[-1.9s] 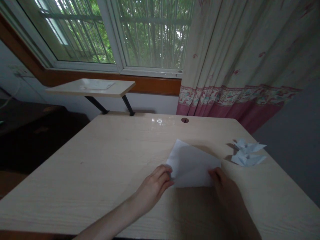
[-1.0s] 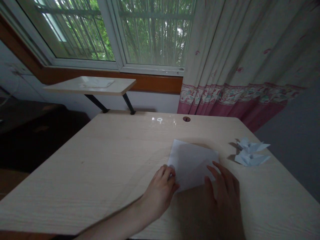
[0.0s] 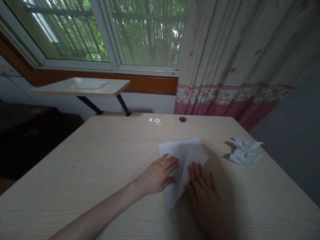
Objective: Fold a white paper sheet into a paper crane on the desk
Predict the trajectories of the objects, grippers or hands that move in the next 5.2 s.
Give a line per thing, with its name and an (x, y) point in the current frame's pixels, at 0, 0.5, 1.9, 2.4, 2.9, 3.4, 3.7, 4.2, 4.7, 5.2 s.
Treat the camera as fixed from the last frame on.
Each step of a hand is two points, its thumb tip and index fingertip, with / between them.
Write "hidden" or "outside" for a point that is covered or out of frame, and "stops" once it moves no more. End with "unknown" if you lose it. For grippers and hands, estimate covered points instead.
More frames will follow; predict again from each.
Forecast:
white paper sheet: (182, 165) (179, 167) (178, 168) (177, 168) (177, 166) (176, 162) stops
left hand: (175, 179)/(181, 165) (177, 179)/(179, 169) (177, 181)/(185, 173) (179, 174)/(184, 170) (184, 173)/(184, 166) (183, 166)/(183, 162) stops
right hand: (187, 186)/(189, 169) (186, 181)/(186, 166) (194, 192)/(186, 177) (190, 201)/(185, 183) (191, 197)/(185, 181) (190, 187)/(184, 174) (191, 197)/(185, 178) (193, 205)/(185, 185) (196, 218)/(186, 196) (195, 202)/(193, 208)

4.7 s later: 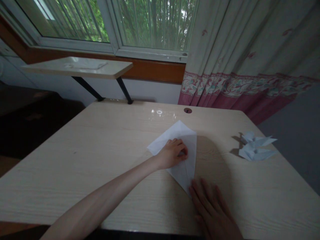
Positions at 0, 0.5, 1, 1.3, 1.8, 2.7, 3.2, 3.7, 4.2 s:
right hand: (197, 211)/(189, 189) (198, 195)/(195, 201) (198, 200)/(193, 202) (196, 197)/(194, 203) (199, 204)/(195, 207) (194, 188)/(189, 172) (195, 188)/(188, 171) (199, 175)/(193, 166) (202, 168)/(194, 159)

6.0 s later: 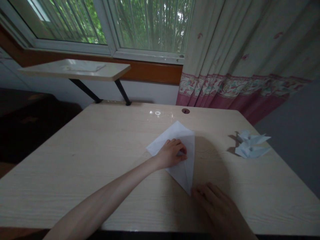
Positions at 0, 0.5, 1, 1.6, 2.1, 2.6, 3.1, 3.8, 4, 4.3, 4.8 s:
white paper sheet: (177, 153) (177, 153) (177, 153) (177, 153) (177, 153) (177, 153) (177, 153) (178, 152) (178, 152) (183, 152) (184, 156)
left hand: (186, 158)/(185, 154) (186, 157)/(185, 154) (186, 158)/(185, 154) (186, 158)/(185, 154) (186, 158)/(185, 154) (186, 158)/(185, 154) (187, 159)/(185, 154) (192, 168)/(184, 159) (196, 185)/(191, 160) (200, 204)/(197, 170) (183, 202)/(192, 182)
right hand: (206, 204)/(191, 195) (195, 159)/(197, 161) (197, 160)/(195, 163) (196, 166)/(195, 172) (196, 179)/(195, 187) (196, 193)/(194, 199) (197, 197)/(196, 206) (204, 176)/(205, 184) (208, 168)/(201, 162) (205, 171)/(193, 163) (206, 184)/(193, 174)

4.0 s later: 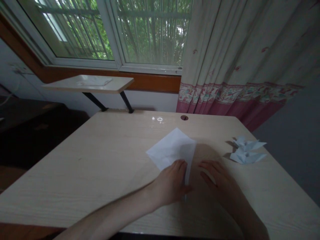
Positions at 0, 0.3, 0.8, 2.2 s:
white paper sheet: (176, 157) (180, 157) (182, 161) (177, 164)
left hand: (192, 189)/(188, 165) (195, 208)/(194, 174) (179, 205)/(188, 187) (165, 165)/(165, 171)
right hand: (203, 172)/(197, 167) (200, 175)/(189, 168) (202, 189)/(189, 179) (204, 184)/(201, 190)

